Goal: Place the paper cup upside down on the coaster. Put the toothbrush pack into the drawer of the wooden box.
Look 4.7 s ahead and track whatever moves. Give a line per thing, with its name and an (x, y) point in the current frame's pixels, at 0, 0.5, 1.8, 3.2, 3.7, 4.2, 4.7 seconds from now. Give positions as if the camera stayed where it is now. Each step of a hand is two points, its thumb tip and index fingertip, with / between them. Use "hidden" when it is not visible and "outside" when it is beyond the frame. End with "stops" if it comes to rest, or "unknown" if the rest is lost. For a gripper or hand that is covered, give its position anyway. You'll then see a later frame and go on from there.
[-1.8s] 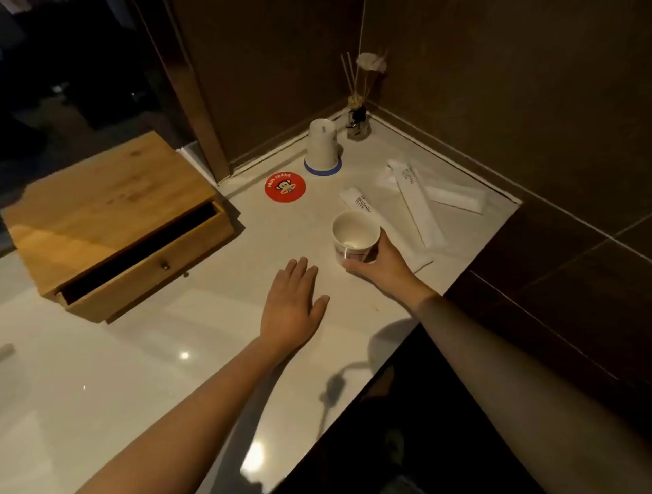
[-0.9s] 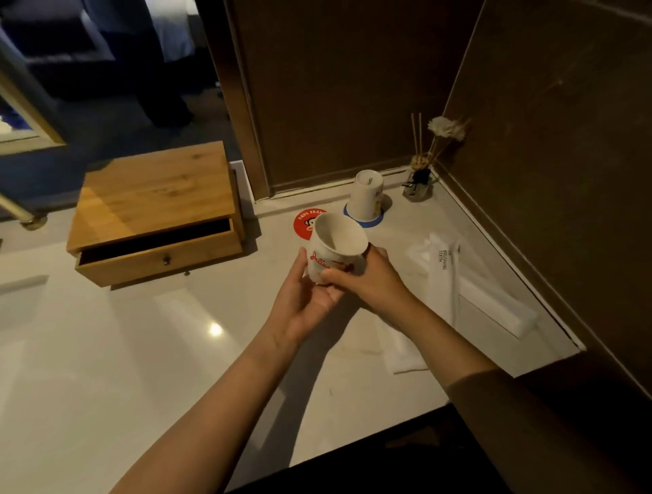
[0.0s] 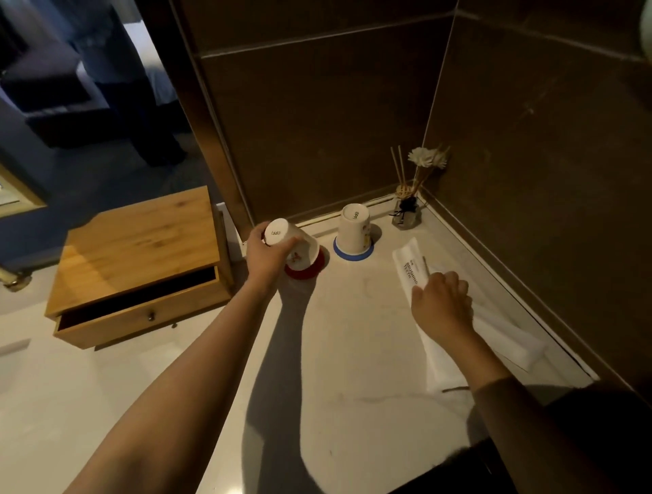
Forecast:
white paper cup with red print: (292, 244) (306, 247) hidden (287, 252) stops
white toothbrush pack: (428, 316) (438, 327) (339, 296) (25, 300) (30, 297) stops
white toothbrush pack: (494, 331) hidden hidden (114, 317) (110, 315) (113, 312) (114, 311)
wooden box drawer with metal knob: (146, 312) (146, 312) (146, 312) (144, 308) (132, 310) (117, 335) (105, 370)
left hand: (300, 238)/(274, 224) (318, 245)/(294, 220) (320, 257)/(318, 255) (53, 277)/(43, 276) (64, 275)/(55, 273) stops
right hand: (414, 286)/(433, 281) (416, 304)/(445, 275) (316, 268)/(331, 243) (151, 306)/(151, 293) (148, 304)/(154, 302) (145, 333)/(154, 331) (145, 373)/(152, 368)

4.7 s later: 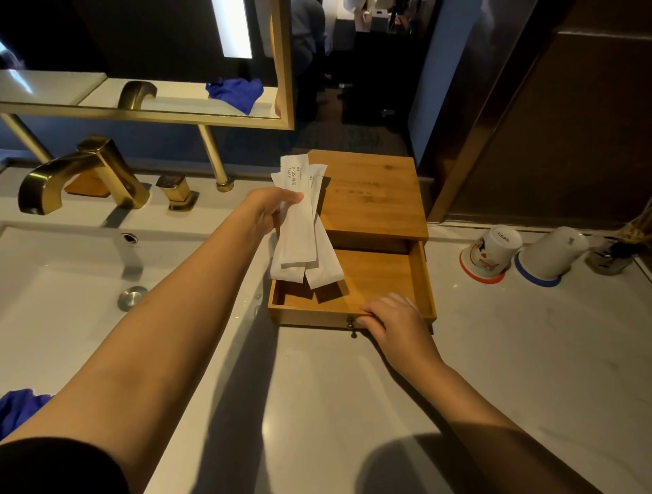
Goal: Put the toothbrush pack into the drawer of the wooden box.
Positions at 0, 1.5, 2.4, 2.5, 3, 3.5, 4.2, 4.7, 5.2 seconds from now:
white toothbrush pack: (296, 210) (300, 210) (319, 218) (315, 218) (324, 239) (329, 232) (353, 275) stops
white toothbrush pack: (301, 226) (303, 225) (320, 232) (321, 228) (327, 255) (325, 270) (233, 250) (247, 261) (260, 264)
white toothbrush pack: (318, 242) (321, 242) (340, 254) (341, 249) (345, 278) (343, 277) (255, 264) (271, 274) (284, 280)
wooden box drawer with metal knob: (352, 297) (358, 302) (365, 326) stops
left hand: (306, 198)/(292, 192) (308, 196)/(294, 192) (321, 201)/(315, 192) (317, 199)/(311, 190) (322, 223)/(318, 210) (331, 238)/(321, 216) (234, 240)/(229, 230) (252, 250)/(242, 237) (265, 253)/(254, 238)
right hand: (357, 311)/(357, 308) (362, 340)/(363, 330) (368, 294)/(365, 296) (369, 259)/(376, 266) (329, 240)/(339, 233) (343, 234)/(347, 231) (365, 262)/(358, 257) (368, 264)/(359, 262) (368, 264)/(363, 251)

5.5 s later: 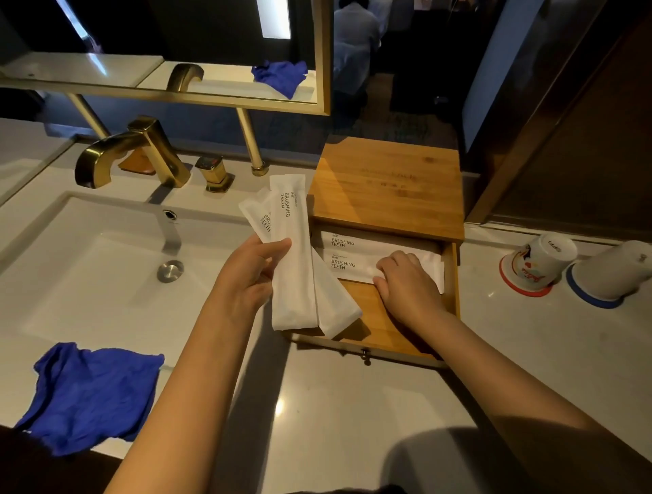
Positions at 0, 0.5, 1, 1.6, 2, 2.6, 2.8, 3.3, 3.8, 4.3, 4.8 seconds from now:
white toothbrush pack: (291, 252) (328, 251) (377, 221) (378, 274) (374, 298) (371, 296) stops
white toothbrush pack: (315, 279) (338, 275) (306, 271) (277, 272) (284, 271) (296, 275) (305, 278) (332, 276) (371, 267) (371, 325) (372, 324)
left hand: (295, 243)/(289, 226) (328, 240)/(323, 228) (292, 233)/(297, 229) (260, 236)/(255, 234) (269, 236)/(263, 233) (281, 239)/(279, 236) (291, 242)/(287, 238) (317, 239)/(317, 236) (299, 255)/(295, 234) (300, 268)/(320, 265) (299, 269)/(317, 264)
right hand: (375, 270)/(376, 260) (339, 245)/(340, 241) (395, 216)/(393, 213) (397, 261)/(384, 257) (377, 280)/(369, 281) (379, 279)/(373, 277) (384, 281)/(379, 279) (344, 269)/(340, 275) (389, 257)/(378, 248) (379, 311)/(366, 309) (378, 309)/(370, 309)

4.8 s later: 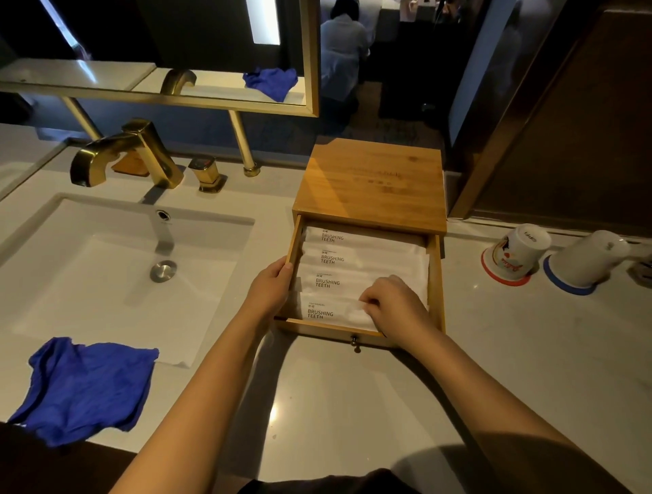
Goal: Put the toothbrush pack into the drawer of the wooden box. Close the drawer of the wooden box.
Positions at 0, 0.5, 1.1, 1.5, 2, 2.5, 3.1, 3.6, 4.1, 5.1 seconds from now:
wooden box drawer with metal knob: (360, 312) (360, 312) (360, 312) (361, 314) (359, 307) (355, 293) (363, 265) (367, 237) (368, 237) (366, 231)
left hand: (290, 262)/(308, 257) (289, 260)/(307, 256) (292, 269)/(306, 267) (289, 265)/(300, 270) (299, 259)/(298, 249) (341, 211)/(335, 184) (337, 198)/(335, 174) (336, 200)/(334, 175) (338, 201)/(335, 177) (241, 306)/(247, 297)
right hand: (366, 299)/(359, 299) (370, 300)/(365, 292) (365, 287)/(367, 303) (356, 339)/(346, 356) (349, 336)/(336, 346) (345, 318)/(333, 329) (355, 276)/(343, 285) (364, 236)/(351, 245) (363, 236)/(354, 245) (274, 297)/(272, 290)

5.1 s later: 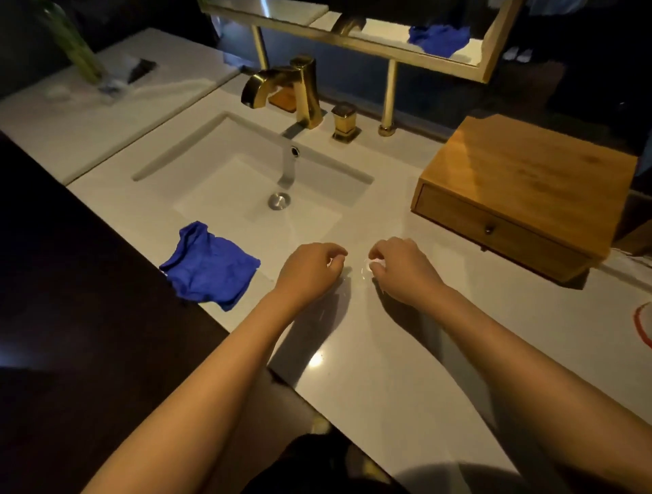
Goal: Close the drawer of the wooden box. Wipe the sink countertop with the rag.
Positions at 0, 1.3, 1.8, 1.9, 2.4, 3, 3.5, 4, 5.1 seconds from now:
blue rag: (209, 267) (210, 271) (244, 273) (253, 272) (362, 299) (433, 282) (429, 279) (417, 260) (368, 229)
left hand: (340, 252)/(346, 246) (220, 273)/(204, 260) (236, 262)/(240, 259) (246, 258)/(249, 250) (325, 291)/(323, 279) (273, 302)/(271, 292) (267, 297)/(247, 276) (269, 295)/(246, 276) (273, 295)/(248, 277)
right hand: (371, 256)/(370, 250) (232, 262)/(231, 251) (257, 261)/(259, 256) (262, 255)/(264, 256) (371, 271)/(381, 274) (434, 282)/(442, 272) (398, 295)/(408, 259) (391, 267)/(405, 239) (350, 233)/(353, 209)

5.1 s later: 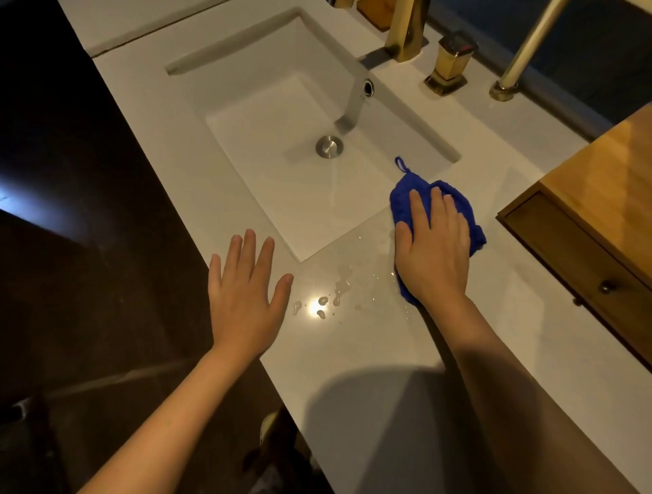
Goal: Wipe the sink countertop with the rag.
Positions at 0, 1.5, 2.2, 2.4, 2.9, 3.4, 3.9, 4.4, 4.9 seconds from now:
blue rag: (434, 229) (334, 300) (291, 336) (327, 351) (413, 278) (393, 326) (313, 391) (265, 323) (437, 234)
left hand: (287, 271)/(265, 237) (252, 232)/(248, 195) stops
right hand: (406, 222)/(420, 191) (307, 310)/(318, 271) (268, 360)/(267, 326) (324, 332)/(343, 292) (410, 303)/(407, 270) (370, 335)/(385, 306) (280, 398)/(307, 367) (243, 339)/(256, 310) (413, 234)/(431, 215)

